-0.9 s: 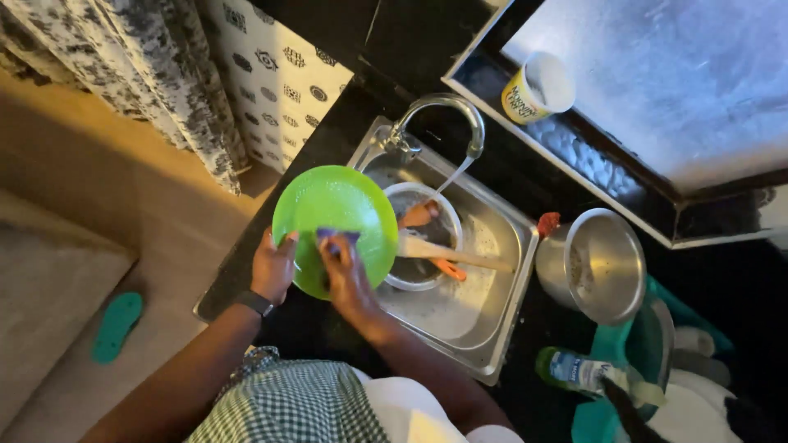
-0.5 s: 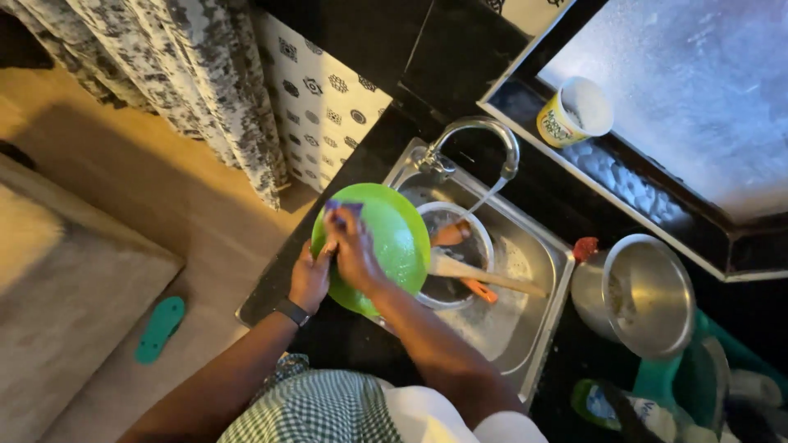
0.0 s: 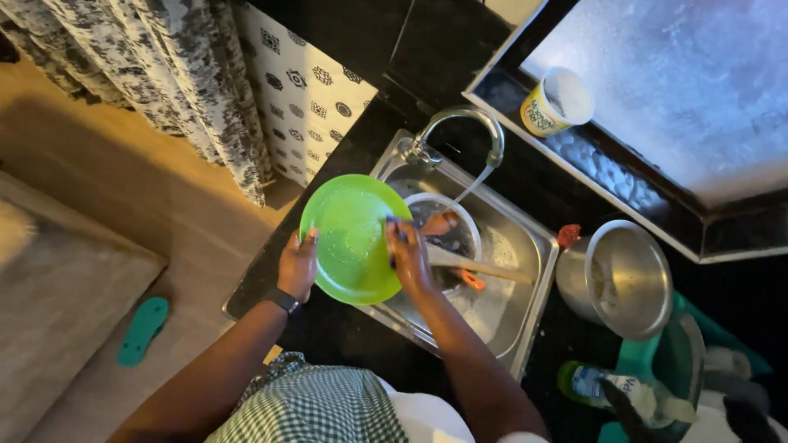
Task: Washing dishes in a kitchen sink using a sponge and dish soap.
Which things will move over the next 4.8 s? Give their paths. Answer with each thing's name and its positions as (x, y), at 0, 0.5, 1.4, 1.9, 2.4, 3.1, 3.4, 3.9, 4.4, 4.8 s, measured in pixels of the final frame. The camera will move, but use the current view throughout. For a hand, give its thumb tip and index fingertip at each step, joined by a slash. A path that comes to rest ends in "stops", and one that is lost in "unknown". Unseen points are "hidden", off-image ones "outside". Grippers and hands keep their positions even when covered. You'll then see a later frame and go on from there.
green plastic plate: (356, 239) (356, 240) (382, 262) (470, 266) (440, 259) (439, 290) (444, 285) (438, 255) (438, 249) (437, 260)
purple dish sponge: (393, 234) (386, 208) hidden hidden (484, 251) (489, 252) (492, 252) (490, 267) (485, 274) (514, 280)
left hand: (312, 237)/(317, 236) (312, 250)/(315, 243) (339, 248)/(337, 240) (420, 261)/(429, 265) (426, 286)/(423, 270) (422, 299)/(424, 275) (423, 267)/(424, 277) (412, 257)/(412, 249) (401, 261)/(403, 253) (398, 271)/(402, 256)
right hand: (389, 232)/(388, 230) (382, 209)/(381, 207) (466, 233)/(454, 230) (567, 238)/(542, 249) (492, 234)/(487, 234) (472, 241)/(472, 222) (497, 225)/(490, 246) (479, 263)/(497, 238) (464, 300)/(479, 270) (490, 275)/(525, 261)

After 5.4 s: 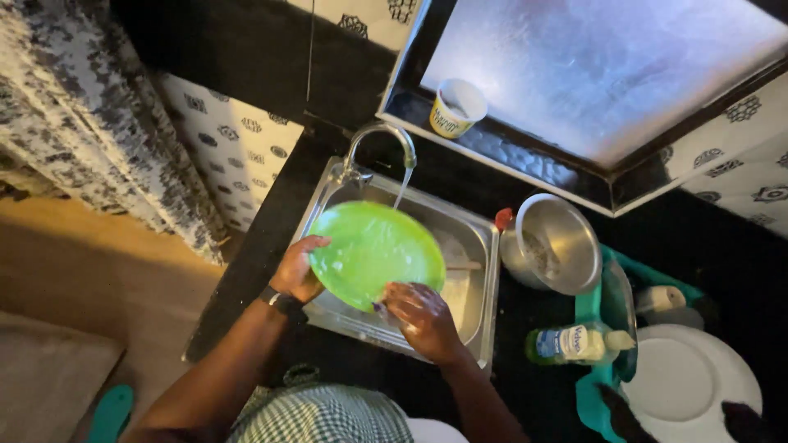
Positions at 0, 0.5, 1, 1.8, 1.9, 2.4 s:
green plastic plate: (374, 256) (362, 256) (377, 276) (356, 250) (374, 255) (382, 255)
purple dish sponge: (385, 305) (378, 280) (371, 277) (360, 272) (337, 258) (396, 229)
left hand: (325, 239)/(344, 234) (296, 245)/(315, 243) (333, 266)/(339, 251) (303, 257)/(304, 244) (320, 250)/(328, 243) (331, 242)/(343, 242)
right hand: (389, 312)/(383, 305) (365, 299)/(381, 267) (357, 238)/(364, 208) (343, 289)/(366, 255) (338, 276)/(343, 242) (377, 251)/(393, 226)

